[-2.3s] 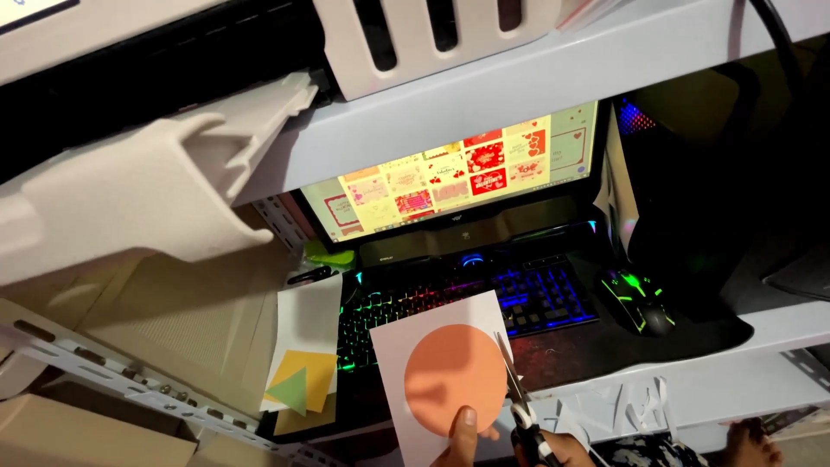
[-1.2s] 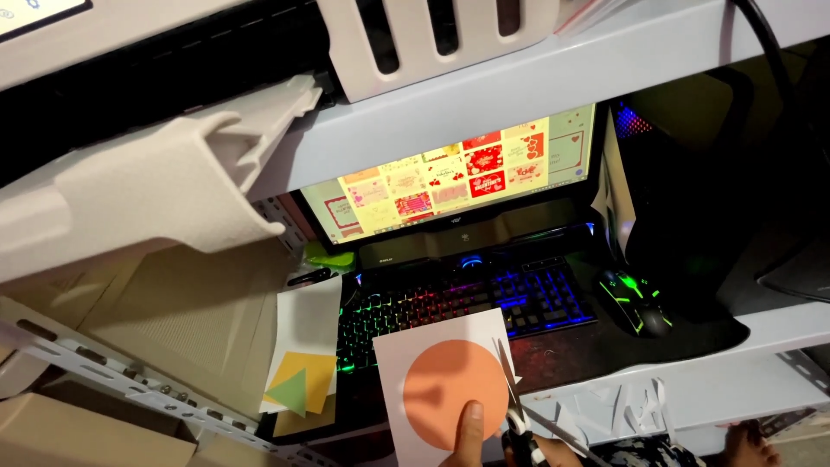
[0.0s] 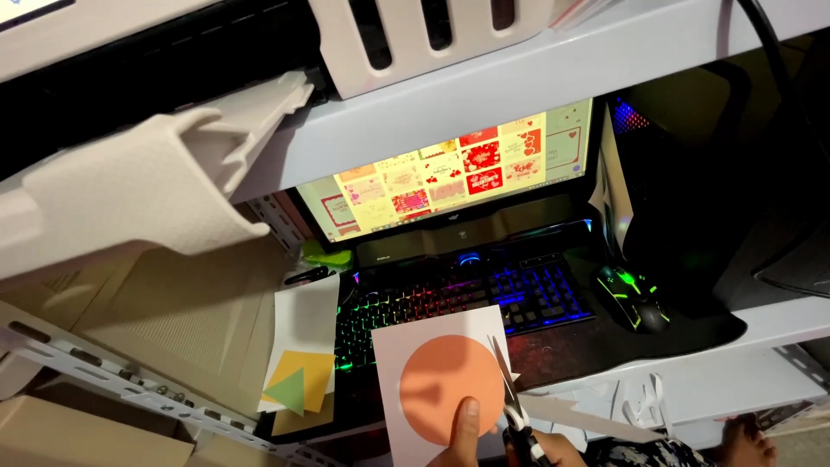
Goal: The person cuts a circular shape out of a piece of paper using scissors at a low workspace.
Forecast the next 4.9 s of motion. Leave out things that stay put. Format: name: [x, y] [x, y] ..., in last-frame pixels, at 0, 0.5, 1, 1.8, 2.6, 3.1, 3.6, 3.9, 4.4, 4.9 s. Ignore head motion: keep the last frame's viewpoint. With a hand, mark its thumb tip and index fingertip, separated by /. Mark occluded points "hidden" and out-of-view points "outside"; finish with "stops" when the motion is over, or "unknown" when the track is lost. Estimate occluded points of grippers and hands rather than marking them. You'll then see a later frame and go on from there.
white paper with orange circle: [451, 390] [449, 389] [448, 389] [443, 384] [462, 392] [461, 392] [457, 390] [469, 385] [468, 363] [469, 380]
left hand: [469, 405]/[457, 381] [466, 405]/[454, 380] [460, 404]/[457, 390] [457, 406]/[434, 380] [476, 414]/[450, 387] [474, 418]/[443, 378] [470, 415]/[435, 378] [478, 416]/[442, 375] [469, 400]/[418, 399] [480, 418]/[456, 386]
right hand: [517, 452]/[506, 446] [516, 457]/[509, 450] [517, 453]/[508, 449] [516, 435]/[505, 414] [519, 447]/[507, 436] [534, 461]/[510, 450] [528, 465]/[509, 447] [531, 444]/[508, 441] [534, 455]/[501, 435] [524, 460]/[500, 440]

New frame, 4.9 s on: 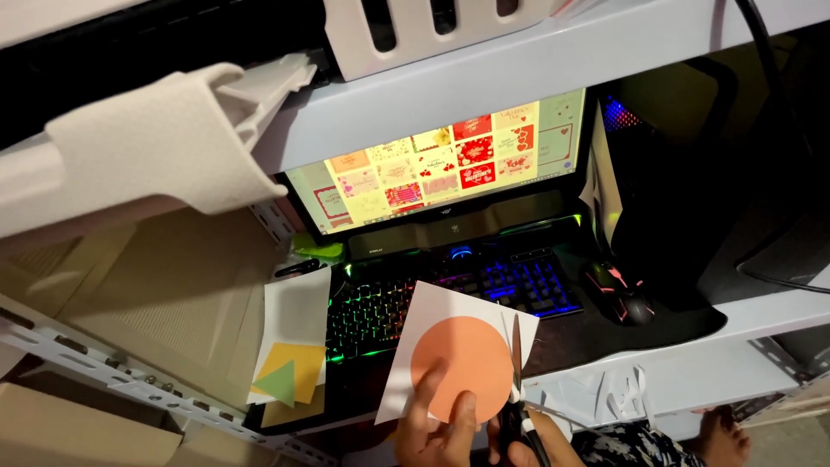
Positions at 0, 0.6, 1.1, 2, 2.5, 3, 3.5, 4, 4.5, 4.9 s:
left hand: [472, 408]/[449, 376] [474, 407]/[448, 376] [473, 408]/[448, 376] [469, 407]/[444, 373] [467, 408]/[442, 373] [464, 407]/[438, 373] [462, 408]/[434, 374] [457, 406]/[427, 376] [484, 419]/[462, 376] [484, 420]/[459, 378]
right hand: [515, 449]/[490, 430] [518, 445]/[491, 428] [520, 445]/[495, 432] [522, 442]/[501, 442] [523, 445]/[510, 455] [526, 447]/[510, 455] [527, 447]/[510, 455] [526, 447]/[511, 456] [529, 453]/[496, 433] [528, 450]/[500, 438]

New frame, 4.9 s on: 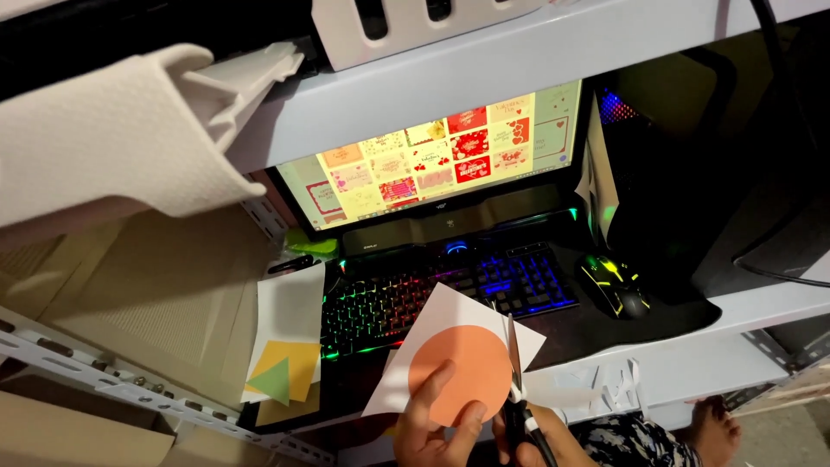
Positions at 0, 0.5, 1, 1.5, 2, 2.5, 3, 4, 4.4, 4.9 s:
left hand: [480, 416]/[455, 374] [478, 416]/[452, 374] [473, 414]/[447, 371] [478, 416]/[447, 372] [477, 414]/[449, 371] [474, 417]/[446, 371] [472, 418]/[439, 369] [463, 418]/[432, 363] [460, 417]/[432, 360] [452, 415]/[427, 357]
right hand: [524, 445]/[495, 433] [527, 446]/[501, 436] [526, 444]/[503, 440] [529, 446]/[499, 436] [533, 442]/[498, 433] [532, 443]/[513, 452] [530, 444]/[510, 449] [529, 446]/[516, 456] [529, 445]/[520, 457] [534, 448]/[524, 460]

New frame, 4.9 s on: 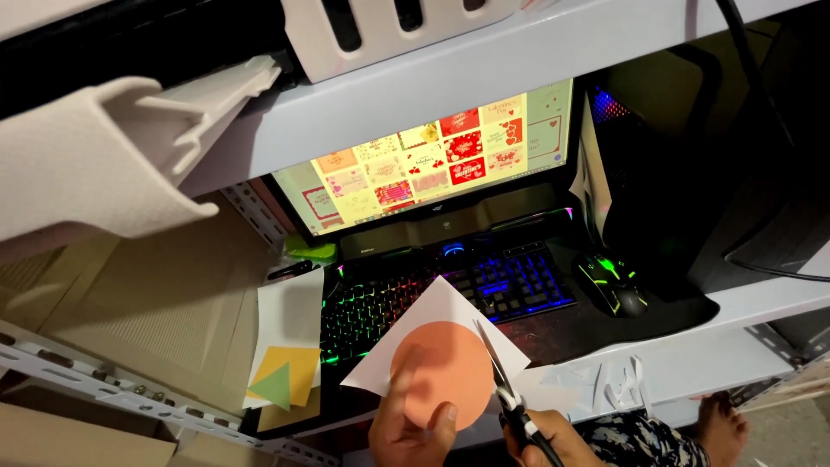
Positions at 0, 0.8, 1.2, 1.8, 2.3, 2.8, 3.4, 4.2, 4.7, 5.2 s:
white paper with orange circle: [442, 376] [448, 383] [447, 383] [445, 382] [440, 382] [436, 383] [427, 387] [423, 386] [432, 359] [448, 369]
left hand: [449, 418]/[422, 361] [462, 416]/[430, 368] [462, 416]/[429, 372] [459, 412]/[429, 366] [453, 412]/[423, 362] [446, 412]/[419, 361] [437, 415]/[411, 365] [429, 415]/[409, 361] [458, 406]/[421, 358] [472, 401]/[436, 357]
right hand: [531, 450]/[523, 461] [524, 448]/[503, 454] [527, 448]/[506, 455] [527, 448]/[516, 457] [526, 449]/[513, 457] [523, 450]/[510, 456] [514, 446]/[498, 431] [515, 445]/[503, 434] [516, 442]/[498, 442] [524, 443]/[500, 431]

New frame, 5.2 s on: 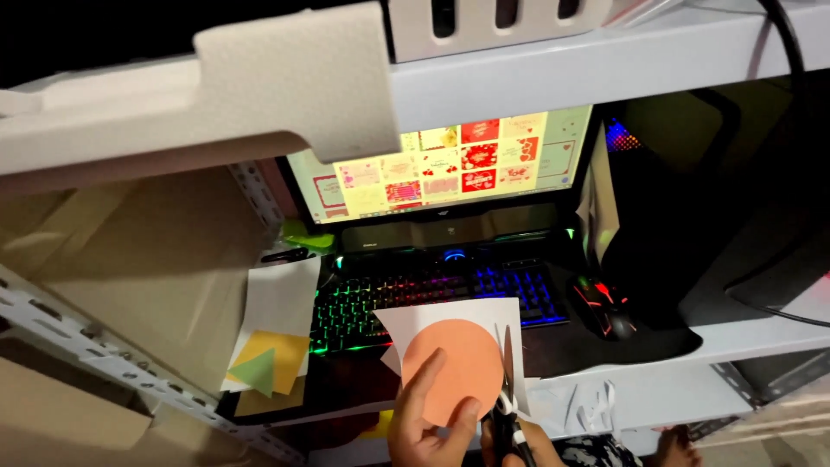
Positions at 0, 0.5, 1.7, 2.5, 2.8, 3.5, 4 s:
right hand: [517, 456]/[488, 442] [519, 454]/[491, 444] [522, 453]/[505, 457] [525, 458]/[512, 461] [527, 457]/[513, 462] [528, 455]/[507, 458] [528, 456]/[501, 452]

